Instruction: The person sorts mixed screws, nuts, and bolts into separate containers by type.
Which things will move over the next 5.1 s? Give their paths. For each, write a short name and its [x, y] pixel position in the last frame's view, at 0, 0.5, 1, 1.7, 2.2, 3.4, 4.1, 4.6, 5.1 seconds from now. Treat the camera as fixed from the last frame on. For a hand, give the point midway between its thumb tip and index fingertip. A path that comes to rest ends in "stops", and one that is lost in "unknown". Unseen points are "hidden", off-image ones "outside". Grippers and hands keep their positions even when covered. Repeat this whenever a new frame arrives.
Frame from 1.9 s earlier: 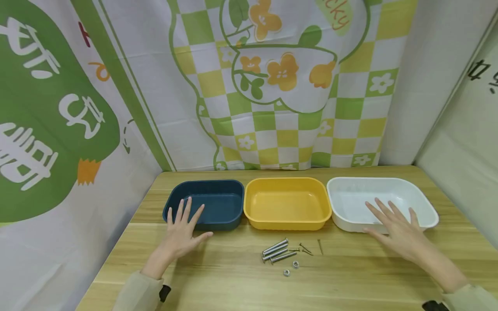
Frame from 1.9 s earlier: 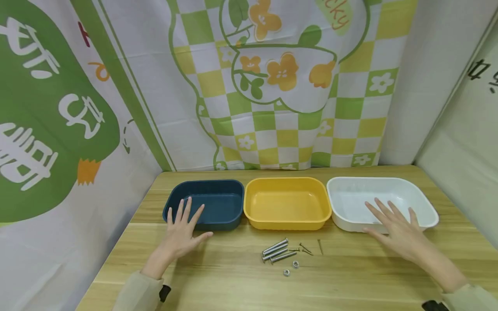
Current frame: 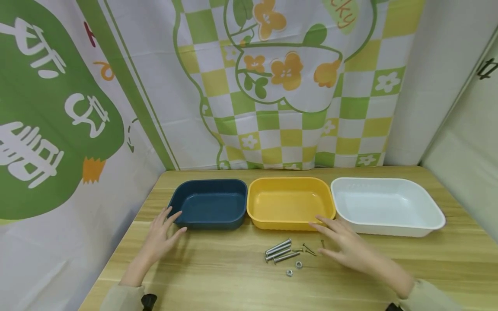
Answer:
silver hex nut: [299, 264] [299, 264] [299, 264] [299, 265] [299, 265] [295, 258] [283, 246] [270, 236] [259, 228]
right hand: [316, 236] [303, 247] [301, 259] [300, 264] [301, 264] [297, 258] [285, 245] [273, 236] [263, 228]

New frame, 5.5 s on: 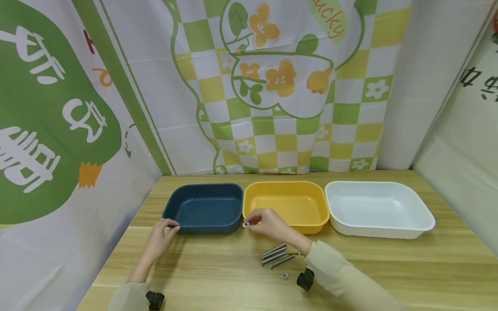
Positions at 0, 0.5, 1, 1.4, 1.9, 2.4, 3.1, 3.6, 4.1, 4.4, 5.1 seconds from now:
silver hex nut: [246, 225] [237, 220] [232, 217] [229, 217] [230, 209] [231, 201] stops
right hand: [250, 224] [240, 219] [234, 217] [232, 216] [234, 216] [235, 218] [245, 227] [252, 236] [263, 245] [271, 253] [285, 268]

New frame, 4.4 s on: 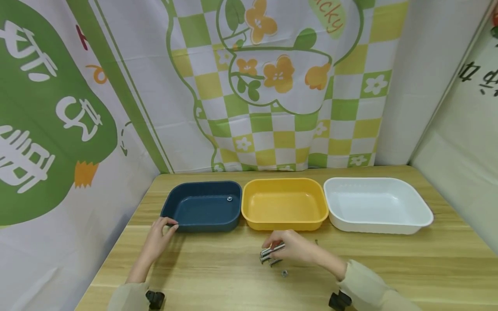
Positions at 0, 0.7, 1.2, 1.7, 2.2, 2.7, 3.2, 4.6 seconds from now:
silver hex nut: [285, 273] [285, 273] [284, 272] [285, 272] [284, 273] [285, 273] [283, 272] [265, 248]
right hand: [270, 250] [285, 266] [286, 271] [286, 272] [286, 273] [286, 273] [284, 271] [266, 246]

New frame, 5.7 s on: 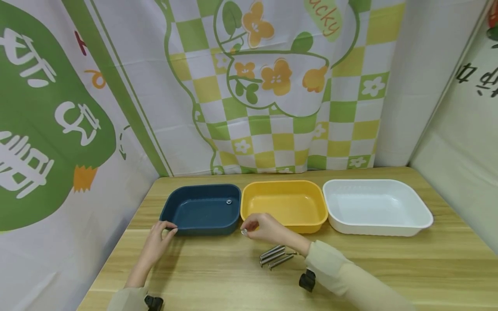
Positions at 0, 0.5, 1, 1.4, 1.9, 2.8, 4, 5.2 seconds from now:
silver hex nut: [244, 232] [235, 224] [230, 219] [229, 217] [228, 218] [221, 212] stops
left hand: [181, 228] [181, 227] [182, 227] [181, 228] [181, 228] [182, 226] [232, 216] [258, 224]
right hand: [247, 231] [239, 224] [233, 218] [231, 217] [231, 216] [245, 219] [272, 249] [286, 259]

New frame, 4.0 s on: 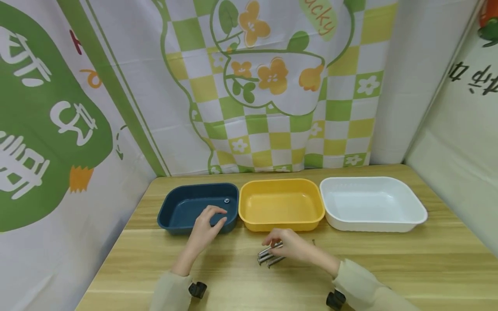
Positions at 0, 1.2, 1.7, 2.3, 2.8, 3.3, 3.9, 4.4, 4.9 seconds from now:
long silver bolt: [279, 260] [279, 260] [279, 259] [280, 261] [280, 261] [279, 262] [279, 254] [280, 244] [279, 235]
left hand: [230, 215] [256, 222] stops
right hand: [270, 247] [283, 257] [284, 257] [284, 260] [283, 261] [282, 261] [283, 252] [285, 244] [283, 234]

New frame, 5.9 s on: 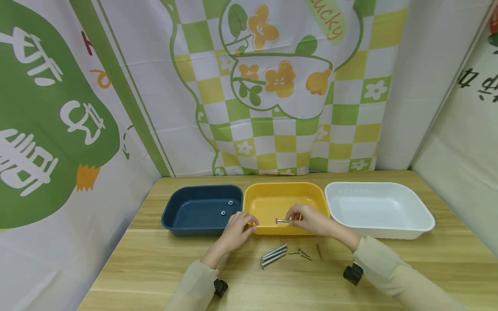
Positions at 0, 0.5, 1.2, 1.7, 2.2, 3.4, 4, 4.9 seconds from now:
right hand: [291, 222] [292, 217] [294, 212] [294, 209] [293, 209] [286, 226] [282, 239] [280, 254]

